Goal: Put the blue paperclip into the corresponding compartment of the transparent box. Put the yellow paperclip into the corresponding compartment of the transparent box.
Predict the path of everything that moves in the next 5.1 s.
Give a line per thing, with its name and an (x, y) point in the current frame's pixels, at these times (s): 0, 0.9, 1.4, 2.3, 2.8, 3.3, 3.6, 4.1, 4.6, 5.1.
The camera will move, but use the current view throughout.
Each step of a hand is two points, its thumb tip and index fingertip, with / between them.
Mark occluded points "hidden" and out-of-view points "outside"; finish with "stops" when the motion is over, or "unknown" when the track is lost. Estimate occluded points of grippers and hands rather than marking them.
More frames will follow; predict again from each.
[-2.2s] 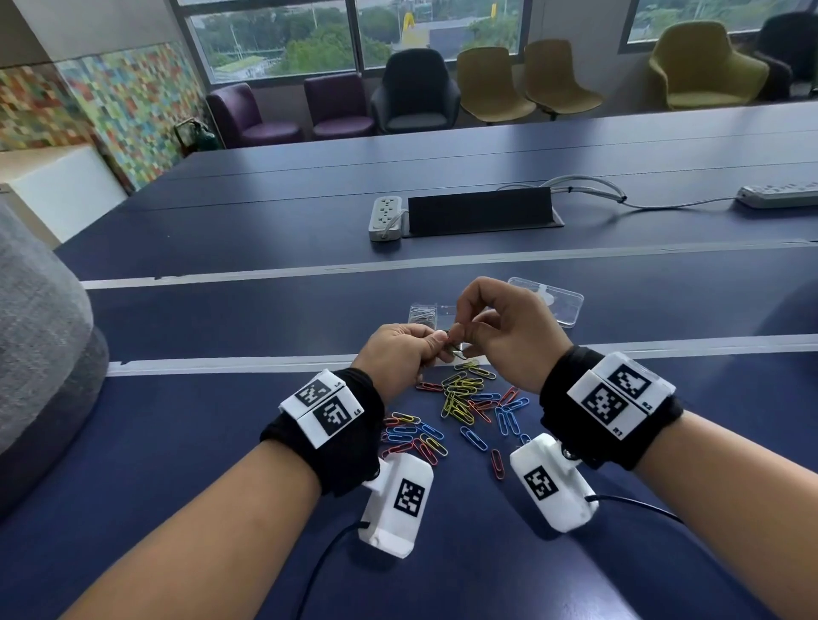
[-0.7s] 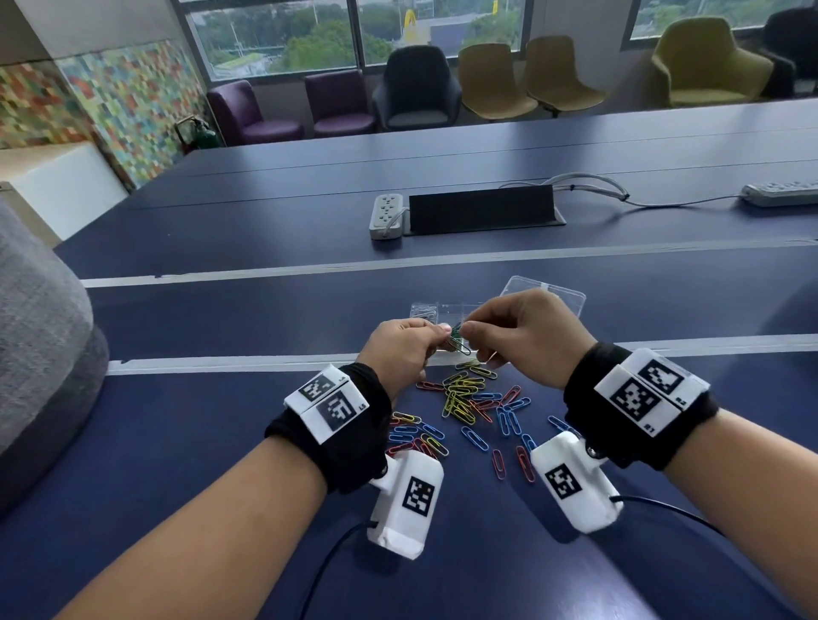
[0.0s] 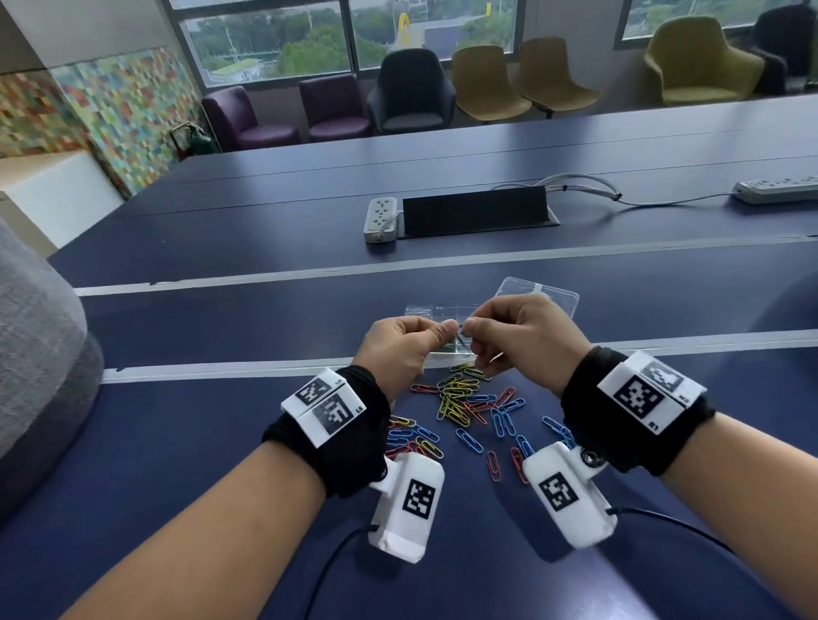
silver paperclip: (460, 332) (455, 311) (432, 305) hidden hidden hidden hidden hidden hidden hidden
left hand: (456, 319)/(451, 341) (449, 327)/(461, 324) (430, 315)/(430, 326) (413, 311)/(410, 319) (438, 307)/(439, 319) (365, 264)/(416, 304) (372, 264)/(441, 304) (398, 314)/(402, 321) (385, 381)/(392, 366) (368, 400)/(368, 386)
right hand: (464, 326)/(465, 341) (465, 301)/(467, 313) (457, 331)/(449, 339) (441, 309)/(424, 309) (470, 308)/(449, 307) (421, 343)/(398, 324) (419, 347)/(401, 346) (439, 321)/(435, 323) (435, 312)/(420, 321) (395, 373)/(400, 367)

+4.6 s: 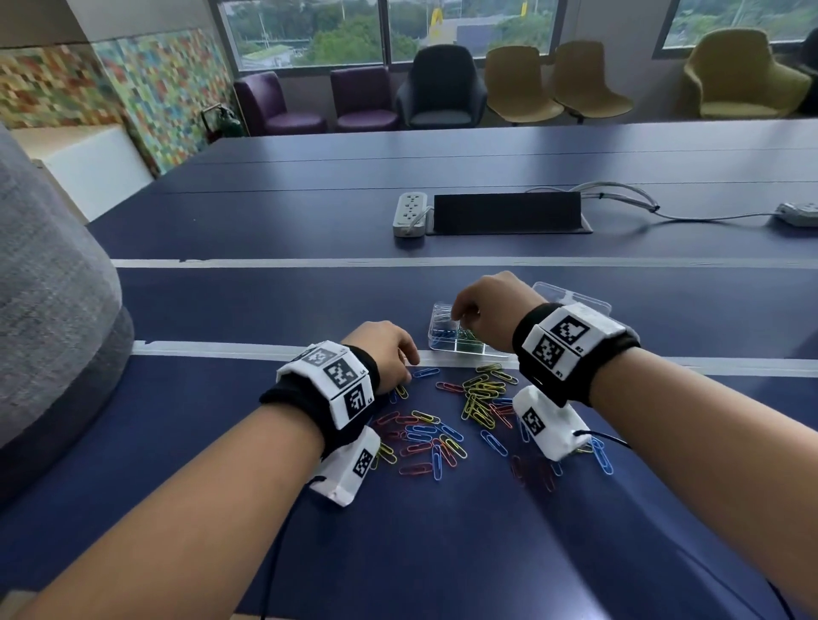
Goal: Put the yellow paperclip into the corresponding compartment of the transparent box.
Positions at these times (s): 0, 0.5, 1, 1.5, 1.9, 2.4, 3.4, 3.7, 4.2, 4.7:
left hand: (411, 376)/(418, 361) (392, 393)/(393, 380) (393, 405)/(393, 383) (388, 405)/(400, 392) (391, 390)/(401, 398) (384, 423)/(372, 417) (362, 409)/(372, 411) (358, 399)/(376, 402) (442, 307)/(452, 303) (459, 320)/(458, 317)
right hand: (467, 311)/(449, 319) (421, 368)/(426, 363) (442, 386)/(432, 403) (441, 422)/(430, 421) (474, 375)/(466, 394) (487, 424)/(483, 426) (440, 319)/(436, 315) (441, 309)/(430, 308) (525, 367)/(511, 376) (530, 388)/(506, 393)

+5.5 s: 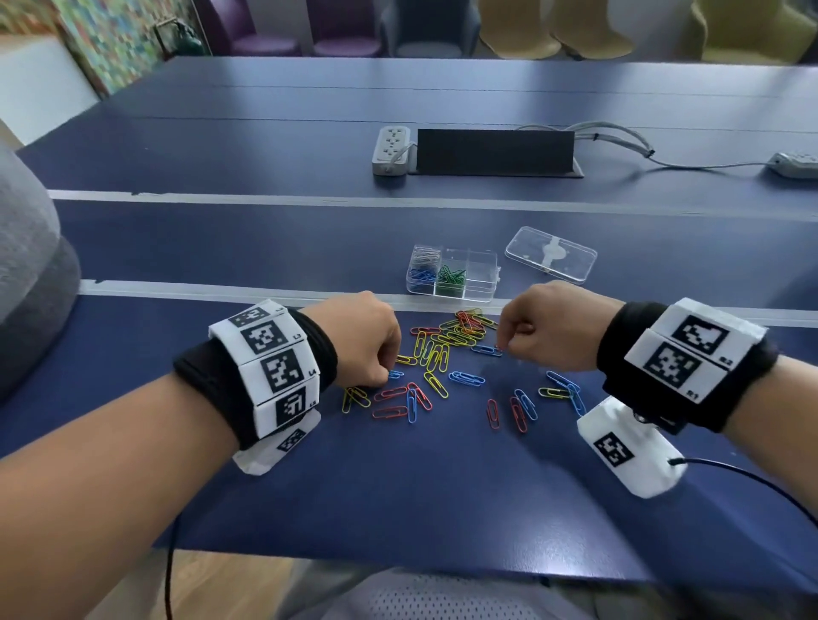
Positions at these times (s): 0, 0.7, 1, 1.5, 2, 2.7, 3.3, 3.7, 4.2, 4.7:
blue paperclip: (525, 404) (525, 404) (525, 404) (525, 404) (525, 404) (528, 406) (465, 381) stops
bunch of blue paperclips: hidden hidden (517, 321) (531, 331) (546, 341) (518, 306) (497, 280) (487, 280) (480, 286) (480, 286)
left hand: (390, 363)/(390, 371) (374, 368)/(396, 372) (364, 382)/(376, 390) (373, 409)/(363, 411) (409, 367)/(425, 377) (535, 385)/(543, 383) (481, 352)/(485, 353) (427, 314)/(450, 313) (441, 297)/(462, 288) (487, 254)/(510, 260)
right hand: (511, 337)/(498, 348) (463, 371)/(441, 373) (506, 306)/(493, 313) (474, 349)/(475, 348) (520, 323)/(518, 336) (566, 369)/(558, 373) (500, 258)/(488, 263) (476, 268)/(473, 265) (467, 253)/(450, 245) (573, 308)/(540, 305)

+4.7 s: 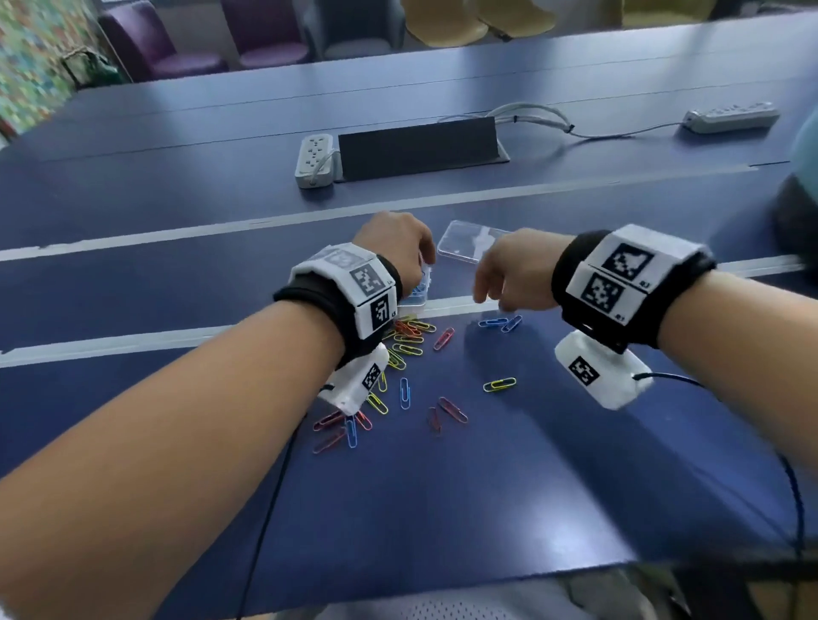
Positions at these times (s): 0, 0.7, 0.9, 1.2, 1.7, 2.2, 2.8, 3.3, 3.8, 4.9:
blue paperclip: (350, 432) (350, 432) (350, 432) (350, 432) (350, 432) (350, 432) hidden hidden (386, 394) hidden
blue paperclip: (405, 392) (405, 392) (405, 392) (404, 401) (404, 401) (389, 358) hidden hidden hidden hidden
left hand: (412, 258)/(438, 260) (411, 277)/(429, 274) (417, 346)/(426, 335) (394, 399)/(416, 383) (406, 393)/(402, 394) (382, 358)/(411, 352) (317, 381)/(331, 376) (405, 274)/(406, 268) (419, 272)/(422, 266) (334, 346)/(340, 340)
right hand: (505, 298)/(474, 300) (486, 296)/(473, 305) (453, 283)/(445, 293) (444, 302)/(437, 307) (414, 268)/(407, 272) (406, 268)/(416, 271) (328, 436)/(347, 407) (357, 410)/(375, 395) (390, 394)/(398, 377) (406, 267)/(405, 282)

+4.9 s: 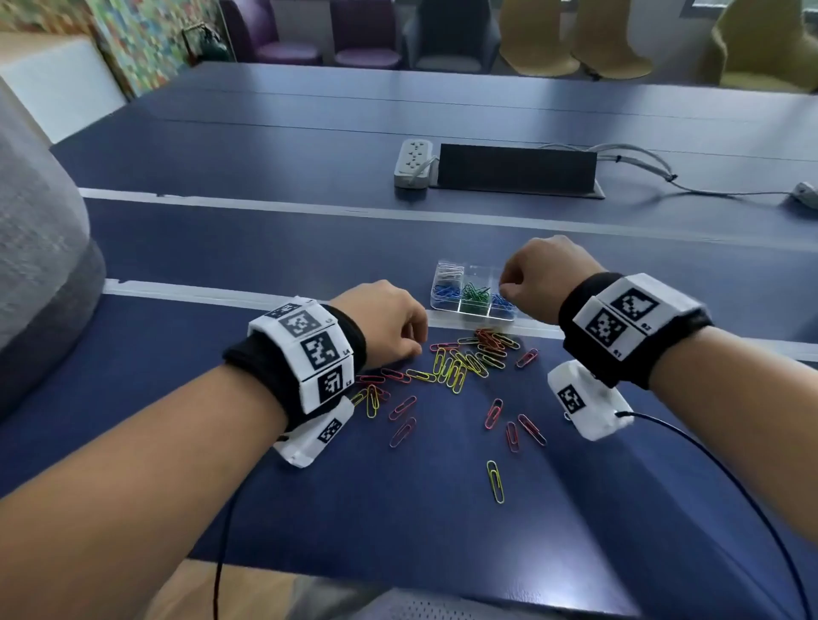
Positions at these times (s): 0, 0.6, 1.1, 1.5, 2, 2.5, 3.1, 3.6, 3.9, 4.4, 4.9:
bunch of yellow paperclips: hidden hidden hidden hidden hidden hidden hidden hidden (451, 358) (445, 356) (473, 356)
left hand: (424, 343)/(427, 337) (449, 351)/(457, 325) (448, 364)/(440, 347) (445, 360)/(444, 344) (395, 385)/(400, 368) (386, 402)/(398, 382) (406, 377)/(411, 366) (390, 345)/(404, 332) (369, 342)/(384, 345) (359, 405)/(355, 406) (362, 404)/(365, 398)
right hand: (503, 281)/(497, 295) (476, 362)/(459, 347) (486, 362)/(490, 369) (554, 362)/(514, 356) (548, 337)/(516, 345) (484, 268)/(470, 263) (467, 298)/(453, 303) (459, 353)/(442, 356) (461, 340)/(442, 349) (447, 356)/(455, 360) (446, 343)/(458, 358)

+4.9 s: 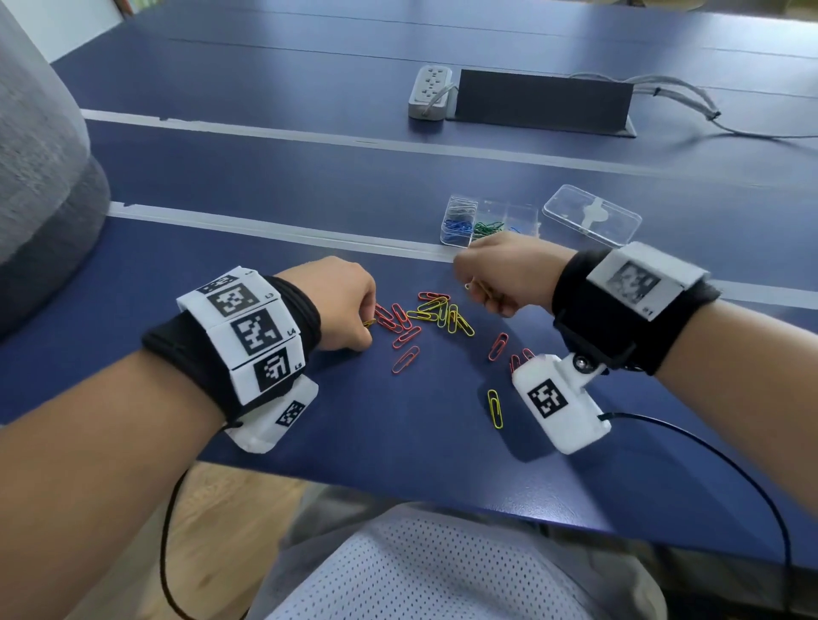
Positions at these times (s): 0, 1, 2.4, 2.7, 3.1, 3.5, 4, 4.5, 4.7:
bunch of yellow paperclips: hidden hidden (408, 280) hidden hidden hidden hidden (418, 257) (431, 263)
bunch of yellow paperclips: (481, 288) (484, 294) hidden hidden (495, 244) (520, 205) (523, 228) hidden hidden
left hand: (366, 331)/(369, 325) (440, 316)/(433, 307) (443, 245)/(435, 251) (441, 302)/(444, 293) (431, 290)/(427, 295) (449, 296)/(455, 288) (447, 273)/(455, 285) (421, 227)/(431, 223) (435, 185)/(451, 222)
right hand: (453, 274)/(465, 288) (461, 283)/(479, 294) (476, 266)/(497, 272) (475, 285)/(484, 282) (498, 254)/(504, 275) (524, 201)/(533, 205) (510, 215)/(508, 202) (435, 231)/(440, 231) (423, 277)/(418, 248)

